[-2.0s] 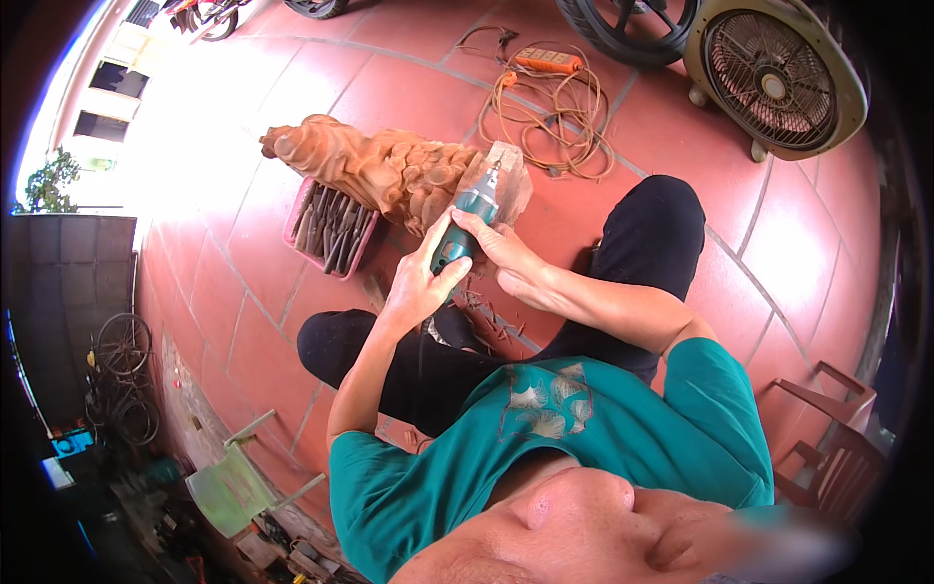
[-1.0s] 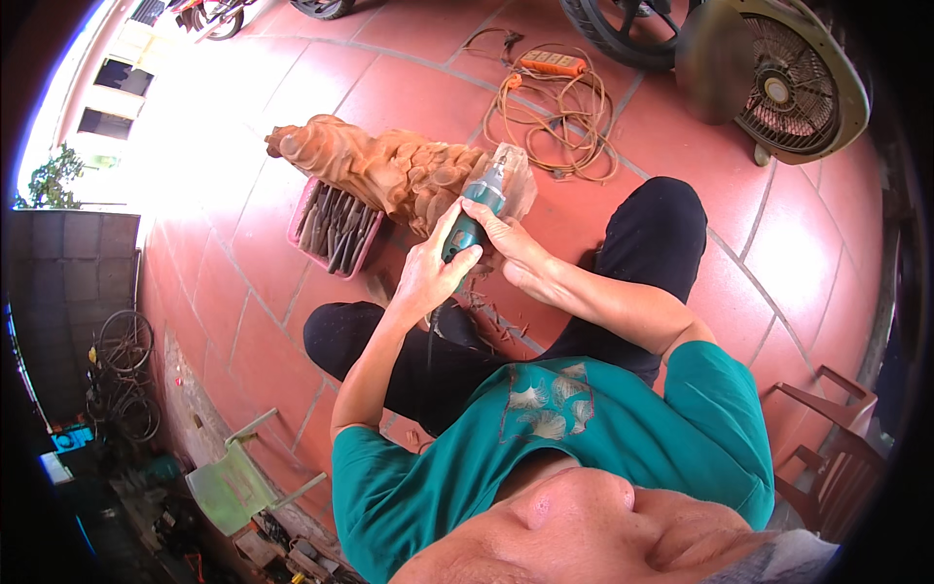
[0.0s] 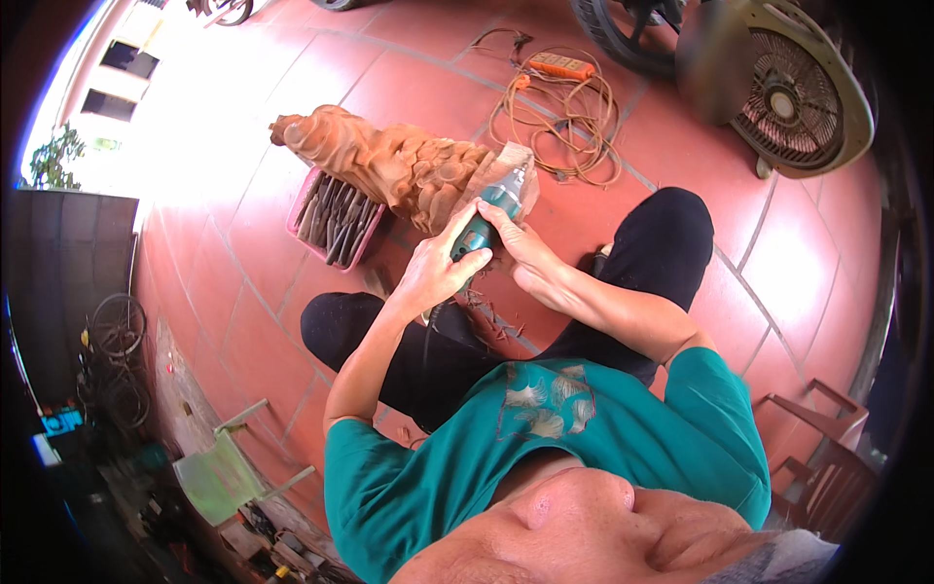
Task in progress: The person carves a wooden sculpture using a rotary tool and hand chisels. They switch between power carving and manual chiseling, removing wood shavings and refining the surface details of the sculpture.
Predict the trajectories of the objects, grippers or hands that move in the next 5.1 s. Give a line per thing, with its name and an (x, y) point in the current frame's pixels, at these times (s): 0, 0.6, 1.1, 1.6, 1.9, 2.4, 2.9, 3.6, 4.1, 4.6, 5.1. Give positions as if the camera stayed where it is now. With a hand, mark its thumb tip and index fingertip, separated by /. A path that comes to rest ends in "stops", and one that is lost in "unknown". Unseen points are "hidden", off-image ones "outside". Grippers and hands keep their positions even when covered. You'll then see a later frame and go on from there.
teal corded rotary tool: (489, 215) (471, 241) (465, 265) (451, 276) (450, 267) (465, 252) (464, 254) (453, 267) (439, 288) (435, 299) (428, 297)
left hand: (485, 254)/(473, 198) (473, 292)/(448, 216) (470, 328)/(435, 255) (447, 339)/(426, 271) (443, 326)/(419, 266) (425, 316)/(426, 283) (441, 316)/(428, 282) (441, 338)/(417, 306) (464, 329)/(419, 282) (458, 326)/(429, 282) (452, 322)/(428, 287)
right hand: (484, 199)/(475, 214) (470, 233)/(461, 239) (465, 257)/(456, 256) (453, 259)/(441, 265) (452, 251)/(438, 255) (469, 216)/(453, 221) (464, 225)/(451, 235) (449, 245)/(434, 246) (431, 303)/(421, 287) (433, 314)/(424, 292) (430, 309)/(423, 294)

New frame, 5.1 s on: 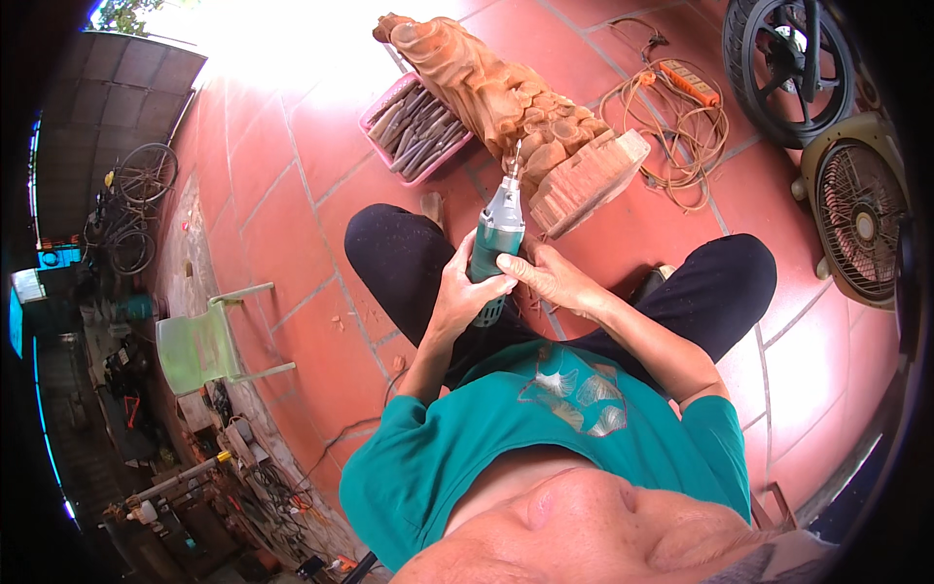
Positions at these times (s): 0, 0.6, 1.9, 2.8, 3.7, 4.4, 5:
teal corded rotary tool: (498, 244) (512, 246) (513, 247) (478, 246) (322, 313) (362, 303) (361, 299)
left hand: (511, 277)/(497, 234) (517, 277)/(500, 226) (522, 283)/(498, 226) (494, 277)/(479, 235) (339, 307)/(326, 305) (381, 300)/(357, 301) (382, 302)/(353, 304)
right hand: (501, 257)/(491, 239) (509, 257)/(499, 234) (511, 263)/(498, 240) (518, 247)/(504, 225) (657, 111)/(667, 101) (677, 115)/(683, 111) (676, 115)/(682, 111)

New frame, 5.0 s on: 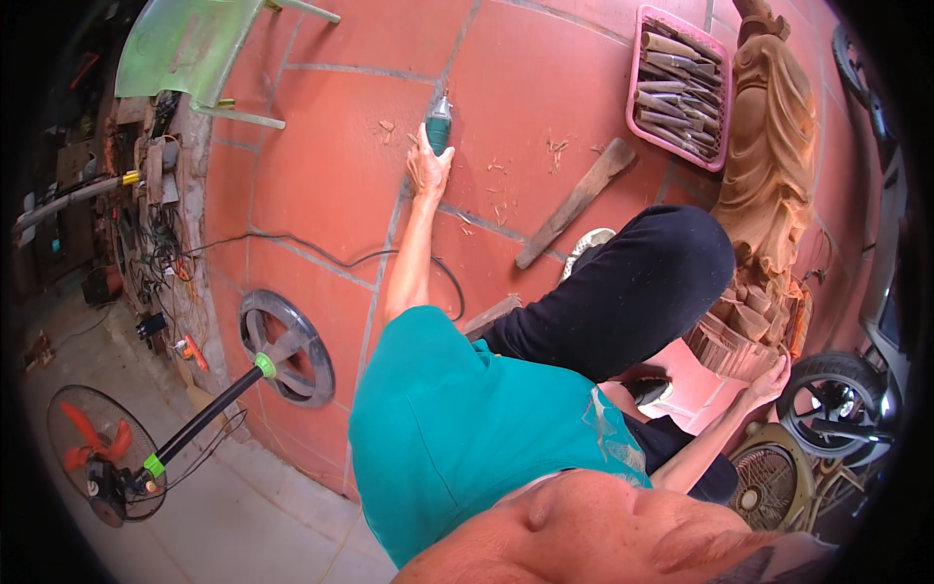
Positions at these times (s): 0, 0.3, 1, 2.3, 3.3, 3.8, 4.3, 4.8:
left hand: (451, 151)/(418, 124) (450, 146)/(420, 120) (527, 170)/(521, 135) (715, 262)/(733, 235) (625, 121)/(627, 112) (636, 121)/(641, 102) (632, 116)/(627, 103) (633, 112)/(626, 111)
right hand: (785, 356)/(787, 352) (781, 357)/(784, 353) (781, 341)/(782, 333) (799, 396)/(815, 385) (774, 327)/(779, 321) stops

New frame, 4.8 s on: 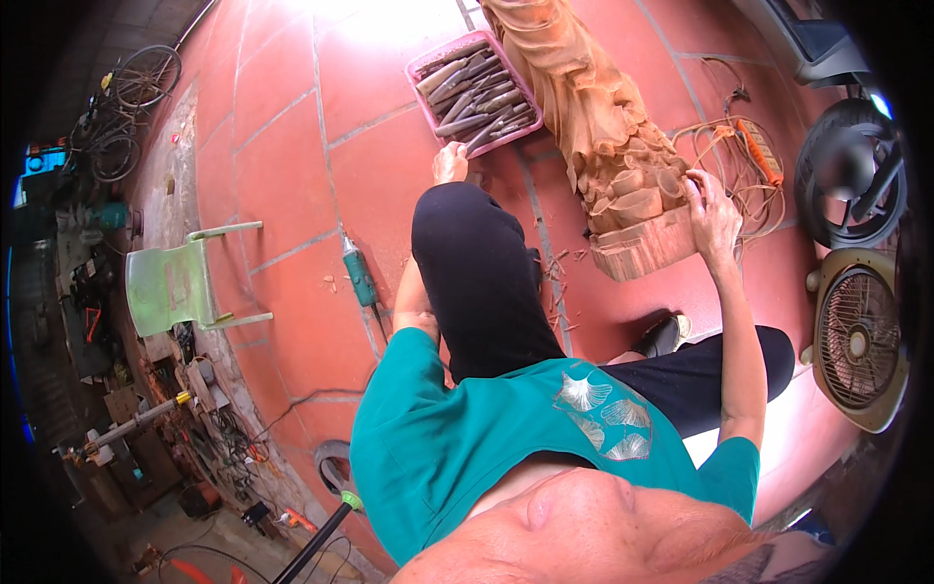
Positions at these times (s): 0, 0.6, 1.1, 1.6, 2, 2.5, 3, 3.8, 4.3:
wooden-handled carving chisel: (476, 140) (469, 147) (460, 70) (526, 100) (523, 97) (532, 101) (532, 102) (538, 94) (539, 96)
left hand: (462, 145)/(461, 147) (459, 144)/(468, 137) (486, 95)/(489, 88) (523, 117)/(523, 101) (522, 114)/(522, 96) (521, 111)/(532, 93) (525, 109)/(535, 95) (529, 108)/(548, 84) (531, 115)/(547, 88)
right hand: (689, 183)/(691, 174) (683, 179)/(686, 171) (679, 177)/(682, 169) (674, 174)/(678, 153) (675, 176)/(668, 165) (670, 173)/(677, 155) (670, 175)/(670, 158) stops

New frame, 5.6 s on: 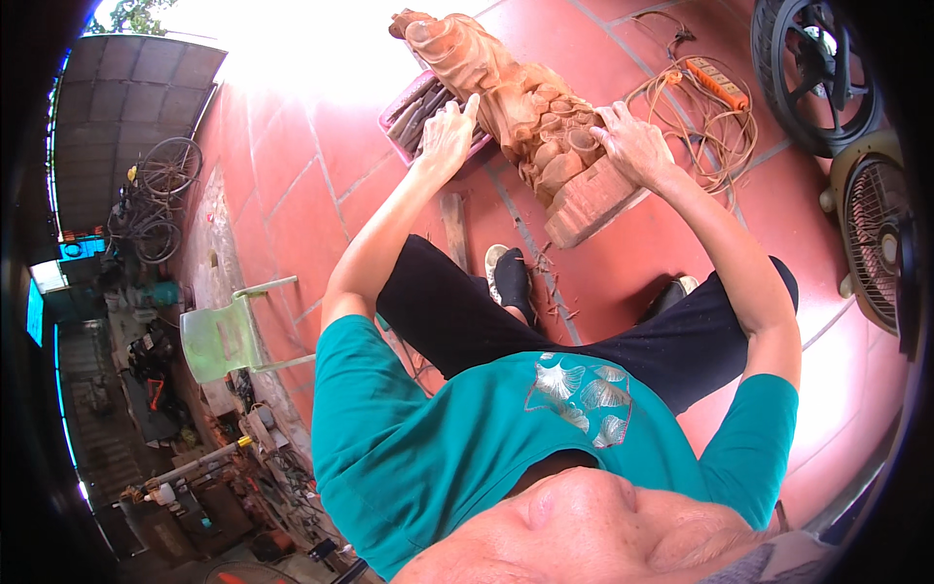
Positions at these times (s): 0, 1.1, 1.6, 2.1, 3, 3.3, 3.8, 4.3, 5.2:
wooden-handled carving chisel: (464, 105) (477, 128) (476, 119) (475, 119) (471, 119) (483, 137) (483, 142) (480, 93) (500, 90)
left hand: (466, 122)/(471, 95) (471, 137)/(479, 127) (474, 131)/(474, 122) (471, 131)/(477, 120) (465, 127)/(475, 110) (476, 144)/(483, 131) (472, 146)/(481, 138) (479, 99)/(483, 93) (498, 102)/(496, 102)

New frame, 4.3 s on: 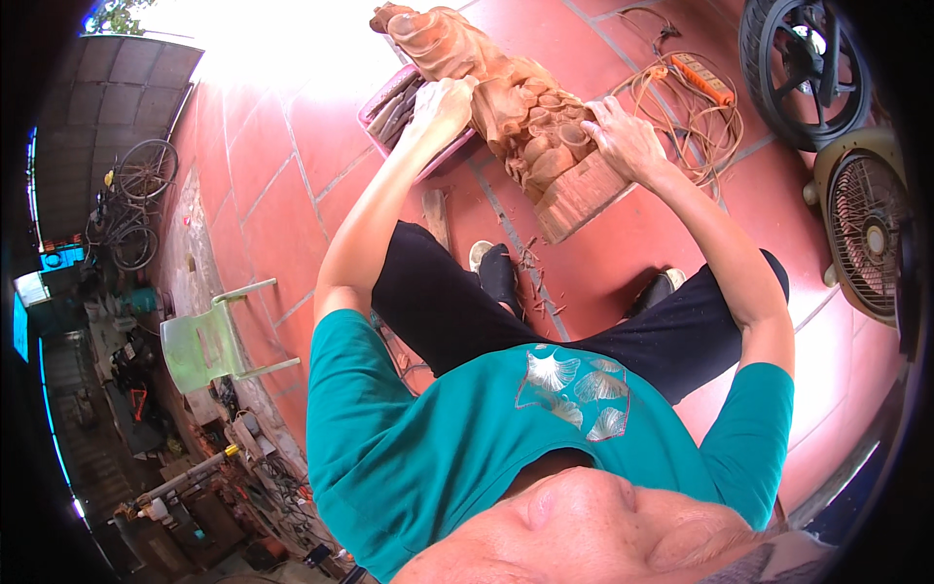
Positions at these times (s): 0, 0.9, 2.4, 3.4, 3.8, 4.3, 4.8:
wooden-handled carving chisel: (467, 86) (487, 84) (496, 85) (480, 91) (493, 85) (480, 86) (484, 81)
left hand: (466, 93)/(469, 86) (485, 96)/(482, 96) (494, 95)/(484, 102) (474, 96)/(482, 88) (489, 97)/(482, 103) (477, 93)/(477, 94) (481, 91)/(480, 95)

